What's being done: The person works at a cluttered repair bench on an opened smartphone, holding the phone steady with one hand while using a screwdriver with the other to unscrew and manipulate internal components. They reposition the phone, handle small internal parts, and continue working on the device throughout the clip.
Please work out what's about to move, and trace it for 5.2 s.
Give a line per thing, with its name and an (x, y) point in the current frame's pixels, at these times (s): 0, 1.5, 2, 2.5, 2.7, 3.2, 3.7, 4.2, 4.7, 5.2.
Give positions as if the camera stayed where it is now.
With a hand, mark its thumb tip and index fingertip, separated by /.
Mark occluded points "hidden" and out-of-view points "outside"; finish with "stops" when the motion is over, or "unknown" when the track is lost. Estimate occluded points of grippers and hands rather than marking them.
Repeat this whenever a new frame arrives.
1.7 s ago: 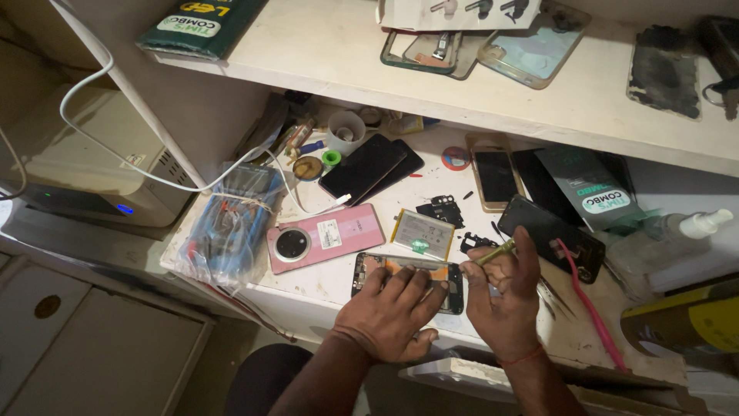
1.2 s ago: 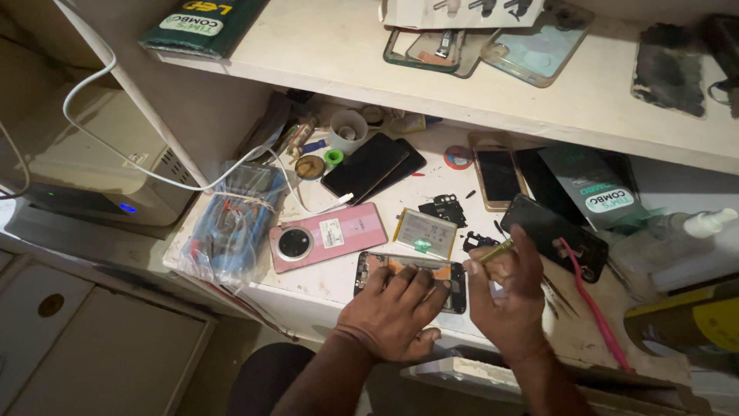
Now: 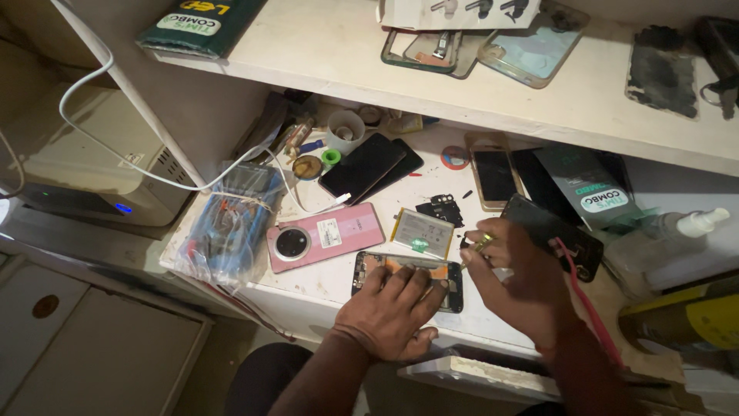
small yellow-green screwdriver: (482, 243) (480, 248) (471, 246) (473, 248) (476, 250) (478, 251) (480, 248) (481, 247) (515, 239) (474, 283)
right hand: (464, 260)/(481, 228) (452, 256)/(476, 218) (455, 254)/(463, 222) (452, 255)/(468, 209) (459, 256)/(467, 213) (458, 254)/(467, 210) (467, 254)/(472, 210) (467, 256)/(477, 217) (499, 245)/(507, 212) (461, 283)/(460, 275)

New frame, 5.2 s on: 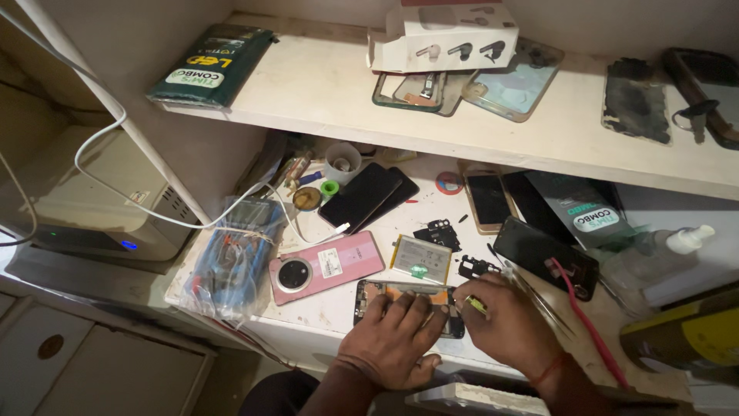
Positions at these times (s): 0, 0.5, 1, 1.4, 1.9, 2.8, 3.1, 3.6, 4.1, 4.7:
right hand: (463, 305)/(461, 298) (462, 302)/(462, 299) (459, 303)/(463, 294) (447, 215)/(452, 217) (439, 192)/(433, 192) (453, 199)/(444, 192) (453, 200)/(443, 195) (439, 202)/(433, 198) (434, 200)/(429, 199) (474, 272)/(472, 273)

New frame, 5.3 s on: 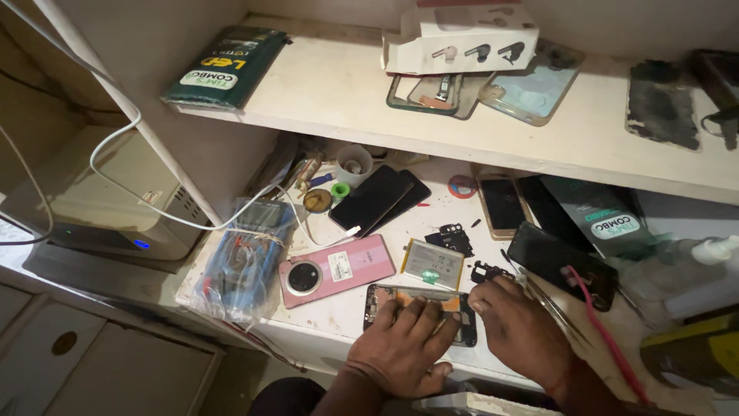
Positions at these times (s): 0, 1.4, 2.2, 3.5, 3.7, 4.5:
right hand: (481, 306)/(477, 304) (469, 307)/(471, 301) (464, 296)/(473, 296) (476, 304)/(473, 302) stops

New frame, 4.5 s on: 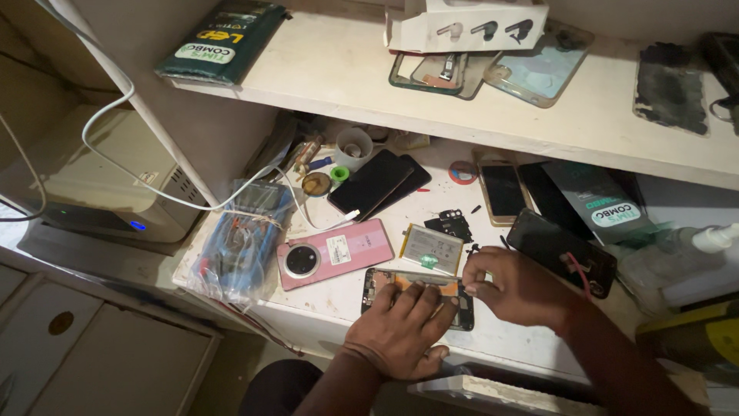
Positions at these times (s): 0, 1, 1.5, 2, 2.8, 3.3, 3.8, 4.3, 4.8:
right hand: (471, 294)/(475, 289) (470, 297)/(457, 284) (475, 291)/(474, 286) (474, 298)/(473, 290) (470, 294)/(468, 289) (477, 280)/(476, 279) (476, 291)/(476, 286) (479, 297)/(472, 288) (473, 290)/(474, 279)

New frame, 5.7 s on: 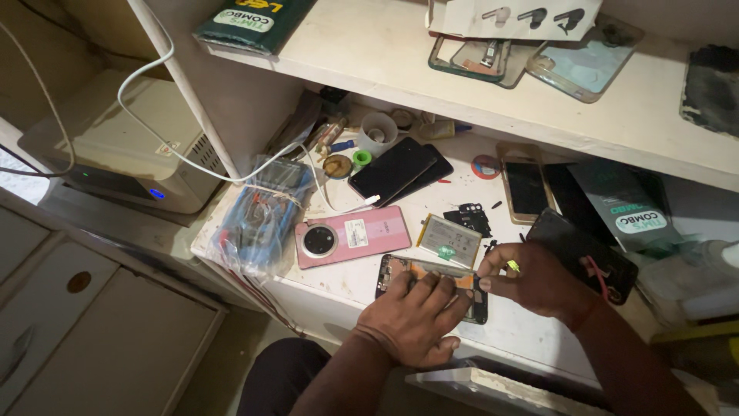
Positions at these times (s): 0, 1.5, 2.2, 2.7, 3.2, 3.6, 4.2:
small yellow-green screwdriver: (512, 267) (545, 299) (535, 259) (526, 260) (523, 259) (504, 265) (501, 259)
right hand: (481, 289)/(484, 283) (560, 283)/(576, 274) (504, 265)/(562, 223) (502, 268)/(550, 225) (496, 270)/(540, 226) (482, 282)/(513, 236) (484, 274)/(503, 238)

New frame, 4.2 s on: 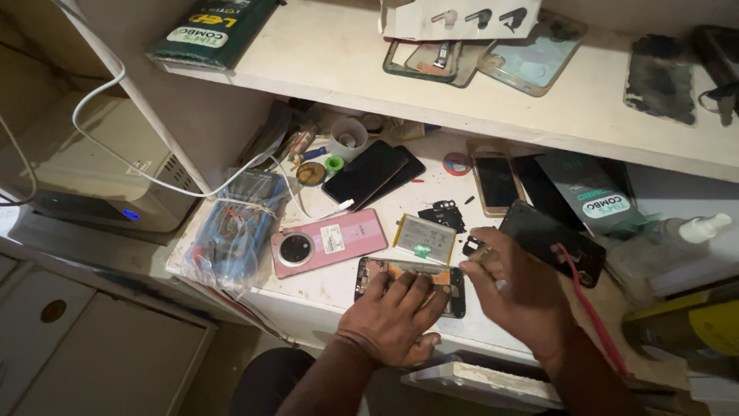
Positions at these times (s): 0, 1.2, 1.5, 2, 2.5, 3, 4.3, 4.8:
small yellow-green screwdriver: (478, 252) (476, 244) (480, 242) (485, 250) (490, 252) (490, 251) (514, 245) (480, 285)
right hand: (463, 268)/(479, 232) (465, 265)/(473, 234) (463, 260)/(481, 231) (474, 264)/(475, 224) (473, 261)/(478, 234) (483, 262)/(489, 220) (500, 247)/(521, 206) (466, 286)/(467, 284)

